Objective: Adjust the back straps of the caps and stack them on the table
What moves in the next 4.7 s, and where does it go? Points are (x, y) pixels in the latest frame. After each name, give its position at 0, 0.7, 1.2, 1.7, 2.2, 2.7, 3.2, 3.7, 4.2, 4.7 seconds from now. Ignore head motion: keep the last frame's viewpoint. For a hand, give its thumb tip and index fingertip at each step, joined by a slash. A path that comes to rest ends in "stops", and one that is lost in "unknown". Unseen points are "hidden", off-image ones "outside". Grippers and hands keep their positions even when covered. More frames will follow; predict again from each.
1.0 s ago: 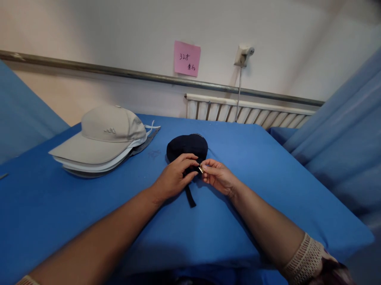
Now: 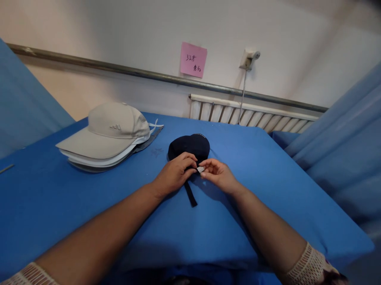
left hand: (195, 170)/(197, 171) (196, 173)/(199, 175) (195, 171)/(197, 171) (177, 172)/(183, 171) (189, 185)/(191, 188) (196, 174)/(195, 175) (196, 171)/(192, 174) stops
right hand: (200, 175)/(201, 167) (202, 178)/(196, 173) (203, 178)/(201, 176) (211, 171)/(212, 168) (209, 173)/(209, 170) (205, 173)/(207, 169) (205, 171)/(208, 168) (204, 174)/(206, 171) stops

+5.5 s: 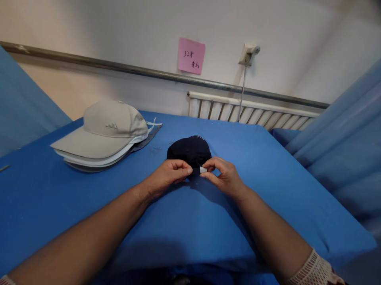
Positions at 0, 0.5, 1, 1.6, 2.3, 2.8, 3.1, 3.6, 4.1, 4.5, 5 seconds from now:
left hand: (194, 171)/(191, 175) (195, 172)/(193, 176) (196, 173)/(194, 175) (196, 177)/(193, 179) (197, 177)/(195, 180) (198, 177)/(196, 181) (198, 178)/(194, 183) (195, 174)/(193, 175) (199, 175)/(196, 177) (198, 175)/(194, 178) (199, 177)/(196, 180)

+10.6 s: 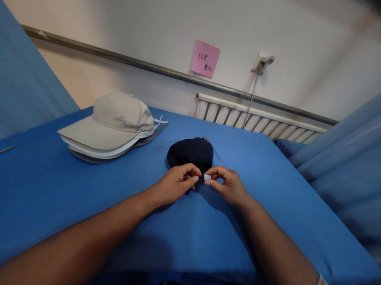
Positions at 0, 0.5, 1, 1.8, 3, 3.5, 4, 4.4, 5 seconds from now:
left hand: (200, 178)/(201, 179) (201, 178)/(201, 176) (199, 180)/(201, 181) (194, 172)/(200, 165) (196, 171)/(194, 176) (200, 173)/(198, 175) (200, 173)/(196, 180) (201, 173)/(199, 177) (200, 177)/(197, 181)

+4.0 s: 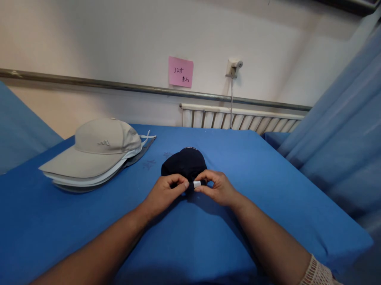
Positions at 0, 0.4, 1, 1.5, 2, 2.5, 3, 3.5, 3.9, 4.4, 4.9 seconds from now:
left hand: (190, 183)/(188, 191) (191, 183)/(191, 187) (191, 187)/(189, 191) (191, 189)/(188, 194) (191, 188)/(190, 191) (189, 187)/(190, 190) (189, 186)/(190, 188) (189, 188)/(189, 191) (177, 174)/(179, 169) (187, 183)/(190, 173) (188, 183)/(189, 182)
right hand: (195, 189)/(195, 185) (195, 189)/(194, 185) (195, 191)/(193, 187) (194, 192)/(193, 188) (195, 190)/(194, 187) (196, 191)/(194, 187) (195, 191)/(193, 188) (193, 193)/(193, 189) (198, 184)/(197, 179) (199, 179)/(200, 174) (194, 185)/(194, 181)

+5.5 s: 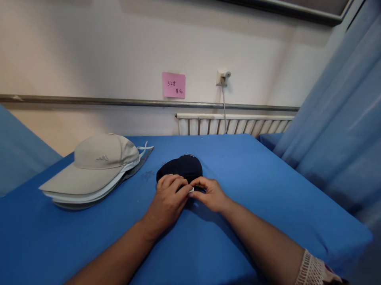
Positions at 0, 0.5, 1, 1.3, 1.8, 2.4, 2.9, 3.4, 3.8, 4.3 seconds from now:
left hand: (187, 193)/(194, 189) (188, 191)/(188, 187) (182, 186)/(181, 183) (182, 189)/(183, 186) (182, 187)/(183, 183) (181, 189)/(183, 185) (185, 190)/(185, 185) (185, 193)/(187, 189) (179, 190)/(179, 197) (179, 192)/(178, 187)
right hand: (188, 194)/(189, 188) (192, 184)/(192, 183) (202, 174)/(201, 173) (206, 170)/(206, 174) (199, 176)/(198, 191) (198, 176)/(198, 194) (192, 194)/(187, 182) (190, 194)/(185, 188) (196, 183)/(193, 177) (185, 190)/(179, 185)

